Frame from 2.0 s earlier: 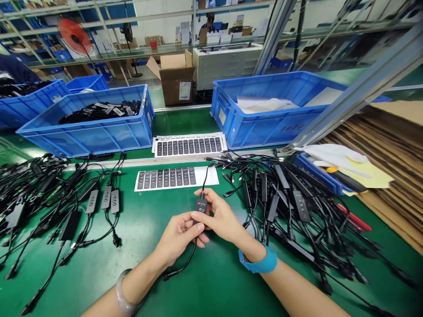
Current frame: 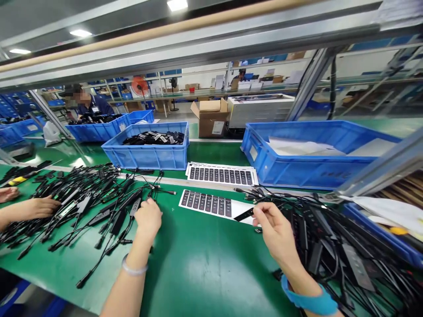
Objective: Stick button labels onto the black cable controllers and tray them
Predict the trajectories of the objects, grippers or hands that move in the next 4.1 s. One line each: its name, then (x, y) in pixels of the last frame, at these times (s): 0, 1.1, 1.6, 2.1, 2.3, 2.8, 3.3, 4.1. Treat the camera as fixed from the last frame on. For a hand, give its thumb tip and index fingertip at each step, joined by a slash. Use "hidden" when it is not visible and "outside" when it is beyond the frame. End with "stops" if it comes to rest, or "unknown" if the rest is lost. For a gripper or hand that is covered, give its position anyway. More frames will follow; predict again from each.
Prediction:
black cable controller: (135, 207) (220, 231) (224, 234) (224, 234) (224, 235) (224, 235) (224, 235) (221, 234)
black button label: (244, 215) (233, 229) (230, 231) (229, 231) (229, 232) (229, 232) (227, 232) (225, 229)
left hand: (161, 210)/(156, 203) (234, 245)/(225, 223) (239, 246)/(226, 224) (239, 246)/(226, 224) (237, 244)/(226, 225) (237, 243)/(227, 224) (237, 244)/(228, 226) (230, 232)/(229, 247)
right hand: (254, 208)/(255, 213) (233, 219)/(235, 217) (229, 223)/(231, 220) (229, 223)/(231, 219) (228, 223)/(230, 220) (228, 225)/(229, 220) (227, 225)/(232, 214) (226, 229)/(220, 215)

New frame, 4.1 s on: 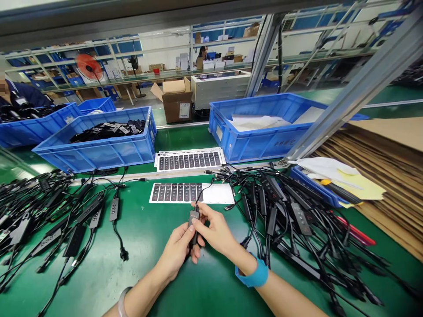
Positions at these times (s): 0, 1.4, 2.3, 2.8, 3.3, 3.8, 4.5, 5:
black cable controller: (114, 209) (88, 229) (192, 223) stops
black button label: hidden (209, 192) (199, 222) (198, 224) stops
left hand: (197, 223)/(200, 237) (124, 208)/(120, 201) (204, 240)/(200, 217) (205, 241)/(199, 215) (206, 241)/(201, 215) (205, 237)/(201, 215) (204, 237)/(201, 215) (202, 226)/(206, 229)
right hand: (195, 220)/(189, 206) (220, 189)/(222, 191) (198, 209)/(201, 208) (197, 212)/(200, 210) (198, 212)/(200, 210) (197, 212)/(199, 211) (196, 217)/(200, 202) (198, 207)/(193, 213)

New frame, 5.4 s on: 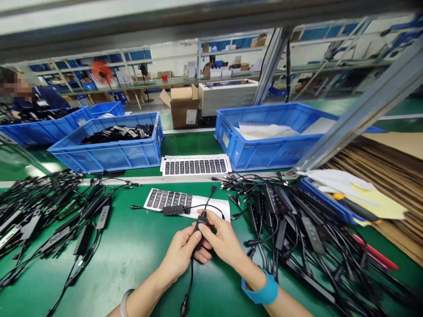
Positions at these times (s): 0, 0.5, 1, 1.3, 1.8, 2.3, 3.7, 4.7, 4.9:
black cable controller: (200, 229) (239, 205) (278, 180) hidden hidden hidden hidden hidden hidden
black cable controller: (173, 210) (170, 212) (109, 195) (127, 213) (127, 213) (125, 192) (202, 230) stops
black button label: hidden hidden hidden hidden (190, 205) (212, 207) (203, 231) stops
left hand: (204, 230)/(207, 239) (177, 215)/(176, 200) (113, 199)/(104, 186) (152, 212)/(158, 204) (152, 214)/(155, 199) (130, 196)/(137, 190) (210, 247)/(206, 222) stops

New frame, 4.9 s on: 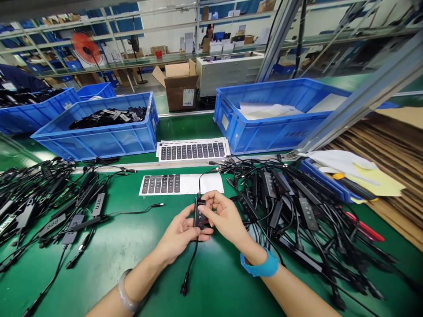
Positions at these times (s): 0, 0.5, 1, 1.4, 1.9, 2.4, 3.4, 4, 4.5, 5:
black cable controller: (199, 214) (200, 213) (199, 214) (193, 214) (248, 208) hidden hidden hidden hidden hidden
black cable controller: hidden hidden hidden hidden hidden hidden (105, 183) (194, 209) (197, 211) (198, 212)
black button label: (200, 215) (200, 213) (199, 214) (193, 214) (248, 208) hidden hidden hidden hidden hidden
black button label: hidden hidden hidden hidden hidden hidden (211, 187) (201, 209) (199, 212) (199, 213)
left hand: (208, 229)/(202, 205) (209, 230)/(204, 208) (206, 221)/(208, 224) (200, 217)/(200, 230) (174, 202)/(173, 191) (167, 200)/(168, 190) (127, 184)/(123, 177) (204, 226)/(199, 204) stops
right hand: (199, 206)/(202, 202) (198, 211)/(205, 192) (204, 197)/(194, 199) (197, 210)/(191, 193) (259, 169)/(264, 153) (174, 176)/(174, 179) (220, 187)/(224, 185) (200, 202)/(203, 198) (198, 204)/(199, 200) (198, 205)/(200, 199)

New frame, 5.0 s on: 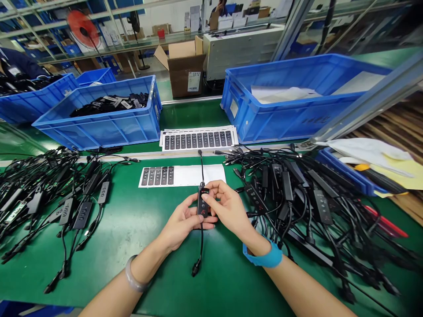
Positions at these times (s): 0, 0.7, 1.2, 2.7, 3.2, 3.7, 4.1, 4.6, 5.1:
black cable controller: (203, 203) (203, 200) (201, 203) (268, 169) stops
black cable controller: hidden hidden hidden hidden (123, 174) (187, 199) (198, 203) stops
black button label: hidden hidden hidden (193, 186) (201, 187) (205, 198) (203, 203) stops
left hand: (211, 216)/(207, 195) (211, 218)/(209, 199) (206, 204)/(210, 210) (122, 191)/(121, 185) (129, 174)/(133, 174) (201, 210)/(194, 193) (209, 222)/(202, 194) (209, 222)/(205, 195) (209, 218)/(204, 195)
right hand: (203, 195)/(205, 189) (198, 203)/(204, 181) (207, 191)/(198, 186) (202, 180)/(203, 183) (211, 186)/(212, 184) (208, 186)/(212, 184) (200, 194)/(204, 188) (200, 196)/(203, 191) (200, 196)/(202, 191)

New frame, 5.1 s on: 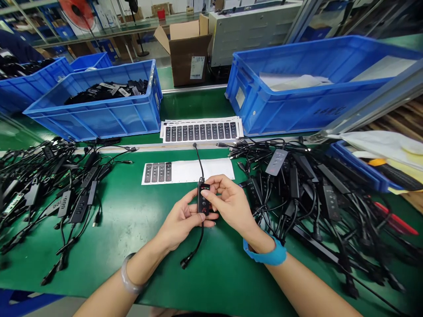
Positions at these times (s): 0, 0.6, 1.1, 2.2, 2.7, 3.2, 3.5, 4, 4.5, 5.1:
black cable controller: hidden hidden hidden hidden hidden hidden (97, 164) (195, 196) (201, 198) (201, 199)
black button label: hidden hidden hidden hidden hidden (202, 183) (204, 180) (209, 194) (204, 199) (203, 199)
left hand: (212, 214)/(206, 189) (213, 214)/(209, 190) (213, 209)/(215, 205) (204, 207)/(197, 183) (209, 211)/(201, 184) (88, 186)/(82, 184) (99, 167)/(99, 162) (205, 211)/(200, 191) (210, 215)/(204, 193) (210, 215)/(206, 194)
right hand: (203, 191)/(205, 185) (202, 193)/(206, 177) (210, 181)/(200, 186) (275, 144)/(285, 128) (163, 169)/(162, 172) (213, 178)/(214, 181) (214, 177)/(216, 177) (208, 183)/(213, 180) (201, 191)/(206, 187) (201, 192)/(206, 187)

